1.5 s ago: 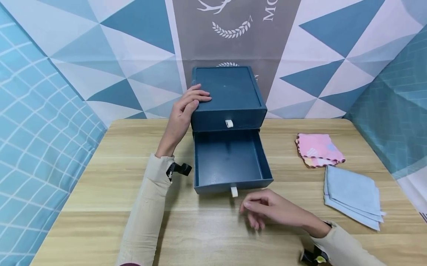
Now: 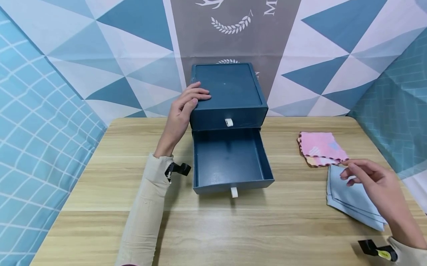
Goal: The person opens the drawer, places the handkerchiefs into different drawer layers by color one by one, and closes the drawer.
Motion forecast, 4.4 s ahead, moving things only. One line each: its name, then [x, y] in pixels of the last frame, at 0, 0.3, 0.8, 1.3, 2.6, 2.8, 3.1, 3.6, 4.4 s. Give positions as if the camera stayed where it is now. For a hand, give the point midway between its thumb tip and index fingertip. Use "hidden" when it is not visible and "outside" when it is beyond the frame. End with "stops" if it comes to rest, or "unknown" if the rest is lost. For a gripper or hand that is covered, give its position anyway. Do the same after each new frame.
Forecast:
light blue folded handkerchief: [350, 195] [350, 195] [350, 195] [352, 195] [366, 187] [368, 188] [378, 191] hidden hidden
right hand: [345, 166] [360, 166] [364, 173] [371, 183] [392, 174] [394, 173] [399, 172] [395, 169] [392, 160]

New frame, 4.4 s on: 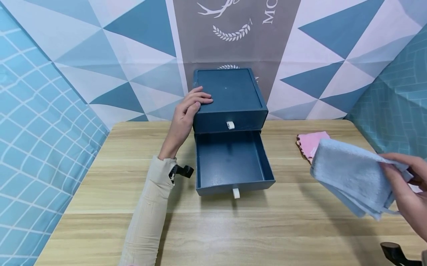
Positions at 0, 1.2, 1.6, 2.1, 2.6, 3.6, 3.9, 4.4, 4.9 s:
light blue folded handkerchief: [354, 175] [313, 150] [291, 148] [265, 145] [243, 147] [231, 156] stops
right hand: [386, 161] [346, 130] [315, 129] [288, 126] [260, 129] [237, 138] [232, 144] [234, 144] [240, 142]

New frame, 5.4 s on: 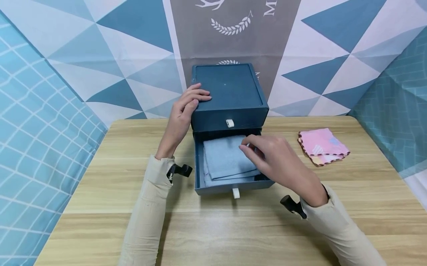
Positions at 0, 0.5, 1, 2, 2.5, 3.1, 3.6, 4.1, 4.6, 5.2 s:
dark blue plastic drawer with white tab: [234, 177] [234, 177] [234, 177] [234, 177] [233, 175] [232, 170] [232, 166] [231, 159] [230, 151] [228, 144]
right hand: [239, 152] [246, 209] [229, 221] [216, 202] [215, 198] [215, 191] [214, 186] [213, 177] [217, 172] [215, 163]

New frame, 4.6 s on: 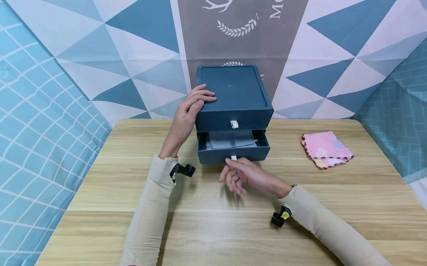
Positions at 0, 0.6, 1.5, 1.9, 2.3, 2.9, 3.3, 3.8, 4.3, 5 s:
dark blue plastic drawer with white tab: [234, 152] [232, 145] [231, 138] stops
dark blue plastic drawer with white tab: hidden hidden [219, 152] [219, 152] [219, 152] [229, 151] stops
right hand: [220, 172] [219, 163] [218, 151] [213, 160] [214, 173] [218, 162] [218, 160] [219, 161] [220, 165] [220, 167]

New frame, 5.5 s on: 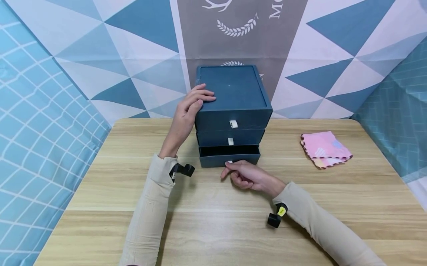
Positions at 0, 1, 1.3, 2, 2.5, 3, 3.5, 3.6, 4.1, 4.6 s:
dark blue plastic drawer with white tab: [230, 156] [230, 161] [231, 163] [232, 170] [235, 176] stops
right hand: [220, 172] [222, 181] [222, 185] [224, 200] [227, 213] [228, 217] [251, 231] [260, 230] [289, 181] [310, 142]

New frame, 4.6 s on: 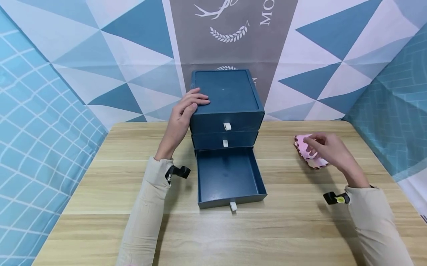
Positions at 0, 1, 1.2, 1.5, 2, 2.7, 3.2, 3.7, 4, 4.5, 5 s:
pink patterned handkerchief: [310, 151] [315, 150] [316, 150] [320, 152] [321, 154] [320, 148] [325, 141] [324, 138] [323, 137] [321, 134] [319, 132]
right hand: [302, 143] [326, 144] [329, 144] [334, 145] [335, 153] [336, 141] [340, 131] [340, 126] [339, 126] [338, 124] [336, 123]

